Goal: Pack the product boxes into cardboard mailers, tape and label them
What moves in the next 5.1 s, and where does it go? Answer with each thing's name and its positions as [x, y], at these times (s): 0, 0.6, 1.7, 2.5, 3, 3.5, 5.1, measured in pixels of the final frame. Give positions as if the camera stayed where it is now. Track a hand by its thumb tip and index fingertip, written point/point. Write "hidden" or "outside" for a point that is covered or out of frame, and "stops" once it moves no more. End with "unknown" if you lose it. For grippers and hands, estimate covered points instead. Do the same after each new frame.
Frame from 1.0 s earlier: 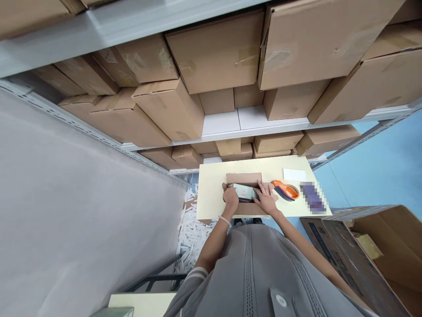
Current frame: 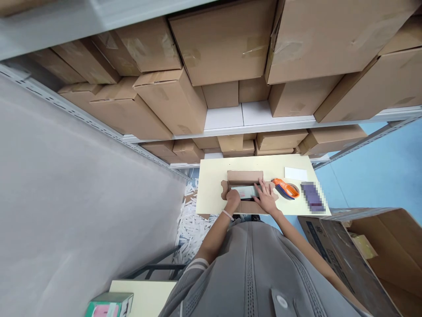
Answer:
left hand: [243, 193]/[239, 189] [223, 187]/[218, 182] [227, 193]/[229, 186] [234, 197]/[233, 190] [230, 192]/[231, 188] [233, 188]/[239, 173] [249, 203]/[249, 190]
right hand: [255, 196]/[254, 183] [255, 195]/[254, 183] [267, 200]/[265, 188] [263, 197]/[260, 186] [262, 194]/[257, 187] [260, 190]/[258, 171] [282, 196]/[283, 190]

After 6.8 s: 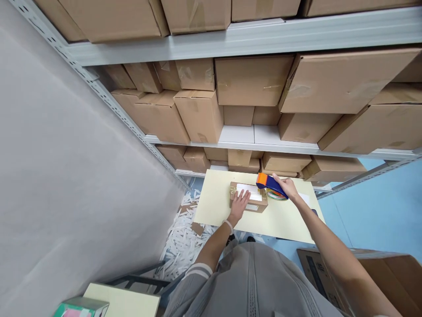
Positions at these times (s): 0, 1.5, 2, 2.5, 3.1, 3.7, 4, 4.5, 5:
orange and blue tape dispenser: hidden [260, 197] [260, 197] [257, 194] [258, 194] [257, 193] [257, 193] [259, 194] [300, 193]
left hand: [242, 204]/[252, 194] [250, 198]/[251, 195] [247, 196]/[247, 191] unknown

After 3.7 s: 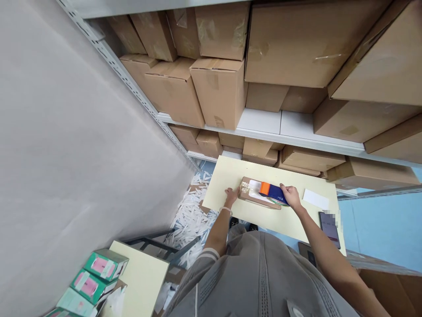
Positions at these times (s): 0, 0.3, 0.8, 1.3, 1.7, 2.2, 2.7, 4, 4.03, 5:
small brown cardboard mailer: [259, 194] [261, 193] [262, 194] [263, 193] [263, 192] [263, 191] [252, 204] [260, 191] stops
orange and blue tape dispenser: [274, 192] [273, 192] [273, 192] [324, 199] [297, 198] [292, 197] hidden [297, 231] [297, 232] [292, 222]
left hand: [238, 187]/[233, 188] [243, 183]/[242, 175] [253, 204]/[257, 179] [251, 201]/[257, 179] [251, 202]/[257, 180] [251, 201]/[258, 179] [251, 194]/[250, 185] [266, 210]/[271, 184] stops
right hand: [279, 183]/[287, 196] [279, 183]/[286, 197] [276, 182]/[281, 195] [324, 189]/[330, 200] [302, 190]/[305, 196] [296, 190]/[298, 195] unknown

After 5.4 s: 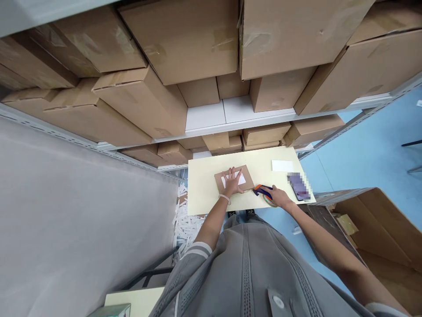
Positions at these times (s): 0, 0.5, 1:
small brown cardboard mailer: [234, 181] [227, 171] [227, 171]
orange and blue tape dispenser: [265, 193] [257, 179] hidden
left hand: [244, 195]/[241, 170] [240, 181]/[232, 161] [240, 181]/[232, 160]
right hand: [267, 198]/[262, 187] [259, 182]/[254, 173] unknown

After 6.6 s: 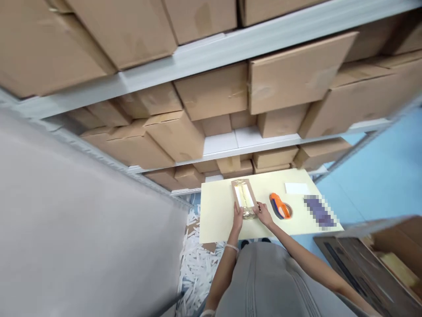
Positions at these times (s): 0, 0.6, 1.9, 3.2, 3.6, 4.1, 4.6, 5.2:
white shipping label: [297, 188] [297, 188] [299, 186] [297, 186] [294, 186] [295, 186] [283, 195] [279, 190]
right hand: [255, 208]/[254, 203] [296, 205]/[294, 201] [305, 210]/[299, 209] [304, 192]/[304, 187] [301, 194]/[298, 188] [296, 198]/[291, 191] [294, 199]/[286, 195] [293, 181]/[290, 184]

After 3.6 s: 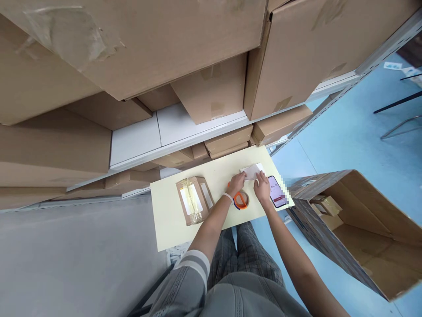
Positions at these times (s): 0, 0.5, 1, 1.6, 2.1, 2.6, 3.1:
white shipping label: [251, 172] [251, 174] [237, 190] [233, 184] [215, 193] [154, 230] [71, 301]
left hand: [246, 181]/[248, 178] [244, 170]/[248, 175] [239, 183]/[240, 181] [228, 182]/[231, 181] [208, 185]/[210, 186] [135, 228]/[144, 217] [42, 305]/[61, 281]
right hand: [257, 181]/[255, 174] [250, 191]/[245, 181] [247, 195]/[239, 191] [249, 167]/[247, 170] [237, 177]/[233, 176] [170, 226]/[178, 225] outside/[89, 303]

